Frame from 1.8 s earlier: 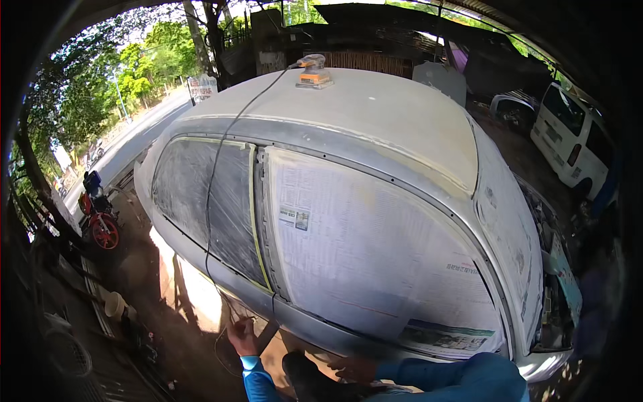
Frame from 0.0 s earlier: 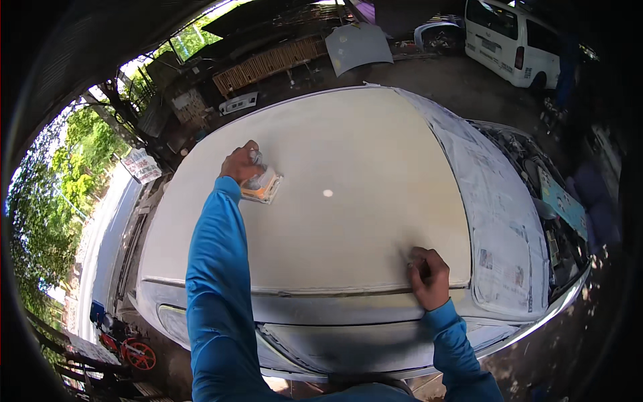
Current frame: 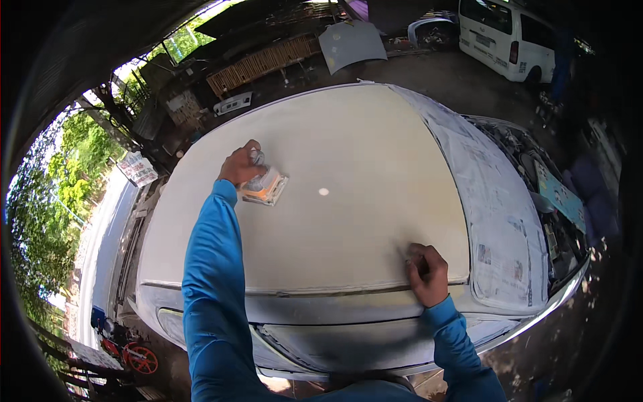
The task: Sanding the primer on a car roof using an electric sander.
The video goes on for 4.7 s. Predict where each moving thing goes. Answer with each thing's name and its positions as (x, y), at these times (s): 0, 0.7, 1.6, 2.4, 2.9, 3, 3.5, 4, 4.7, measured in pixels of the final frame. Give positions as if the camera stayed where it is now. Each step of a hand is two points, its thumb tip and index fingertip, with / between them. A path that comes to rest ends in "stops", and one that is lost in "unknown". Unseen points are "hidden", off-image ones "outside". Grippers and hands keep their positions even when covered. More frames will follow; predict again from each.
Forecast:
orange and grey electric sander: (263, 183) (406, 208) (438, 218) (452, 231) (451, 241) (449, 243) (462, 235) (462, 238) (462, 244)
left hand: (264, 172)/(258, 153) (420, 194)/(416, 169) (315, 220)/(318, 201) (293, 238)/(293, 224) (295, 240)/(294, 224) (294, 240)/(293, 224) (296, 242)/(295, 226) (300, 244)/(297, 227) unknown
right hand: (409, 263)/(412, 248) (415, 262)/(423, 245) (443, 213)/(450, 179) (458, 238)/(452, 197) (462, 239)/(464, 204) (456, 236)/(461, 205) (464, 222)/(471, 202) (467, 226)/(473, 207) (468, 231)/(474, 210)

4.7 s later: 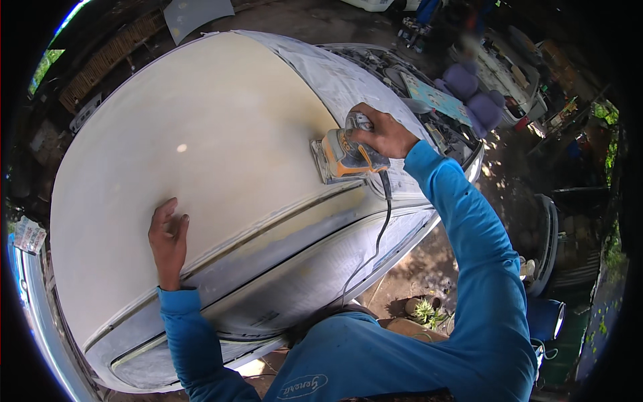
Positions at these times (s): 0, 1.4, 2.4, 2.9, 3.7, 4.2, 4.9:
orange and grey electric sander: (349, 151) (342, 162) (332, 116) (302, 89) (333, 118) (316, 96) (341, 123)
right hand: (351, 135)/(352, 116) (338, 142)/(343, 122) (332, 99)/(334, 82) (296, 74)/(302, 61) (333, 102)/(336, 87) (310, 80)/(317, 67) (351, 108)/(349, 91)

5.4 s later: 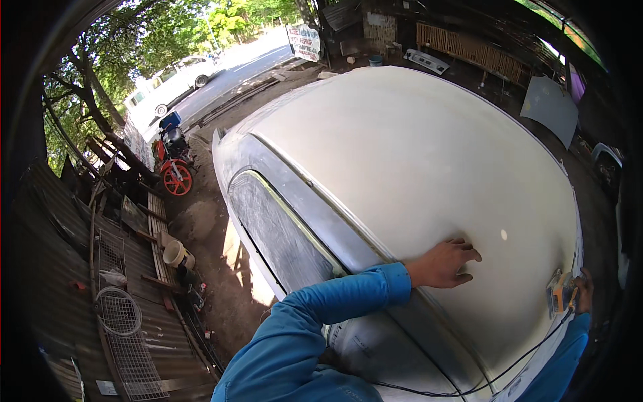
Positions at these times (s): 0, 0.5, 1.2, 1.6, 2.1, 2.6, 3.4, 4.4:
orange and grey electric sander: (563, 293) (539, 338) (551, 302) (553, 275) (526, 319) (536, 288) (560, 226) (564, 249)
left hand: (466, 276)/(476, 258) (466, 279)/(477, 262) (452, 275)/(468, 261) (453, 273)/(468, 258) (473, 293)/(492, 272) (539, 284)/(563, 256) (568, 225)/(580, 207) (573, 247)/(584, 233)
right hand: (578, 282)/(582, 269) (554, 333)/(560, 324) (564, 293)/(567, 287) (566, 261)/(567, 256) (542, 308)/(546, 299) (545, 314)/(557, 302) (456, 389)/(465, 389) (454, 390)/(462, 390)

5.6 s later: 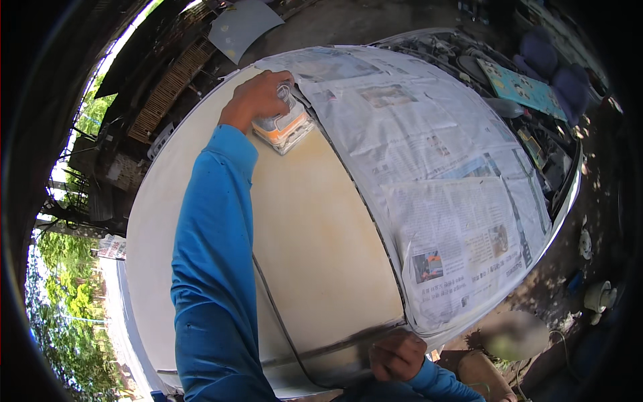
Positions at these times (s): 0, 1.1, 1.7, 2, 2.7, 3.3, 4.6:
orange and grey electric sander: (282, 122) (294, 135) (311, 149) (301, 141) (325, 168) (311, 160) (333, 197)
left hand: (282, 115)/(290, 87) (289, 123)/(299, 97) (304, 137)/(321, 110) (299, 130)/(315, 106) (327, 150)/(336, 131) (317, 144)/(325, 124) (347, 155)/(324, 133)
right hand: (374, 354)/(375, 353) (373, 353)/(372, 352) (373, 352)/(373, 350) (373, 352)/(370, 347) (374, 350)/(374, 348) (371, 350)/(369, 347) (322, 220)/(320, 154)

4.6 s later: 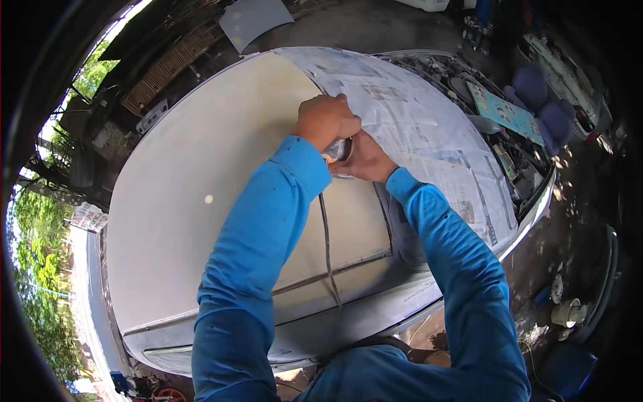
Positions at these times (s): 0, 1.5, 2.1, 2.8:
orange and grey electric sander: (338, 151) (338, 182) (278, 225) (348, 189)
left hand: (355, 119)/(337, 105) (359, 382)/(363, 366) outside outside
right hand: (326, 167)/(333, 117) (346, 183)/(345, 157) (279, 226)/(275, 207) (344, 200)/(356, 166)

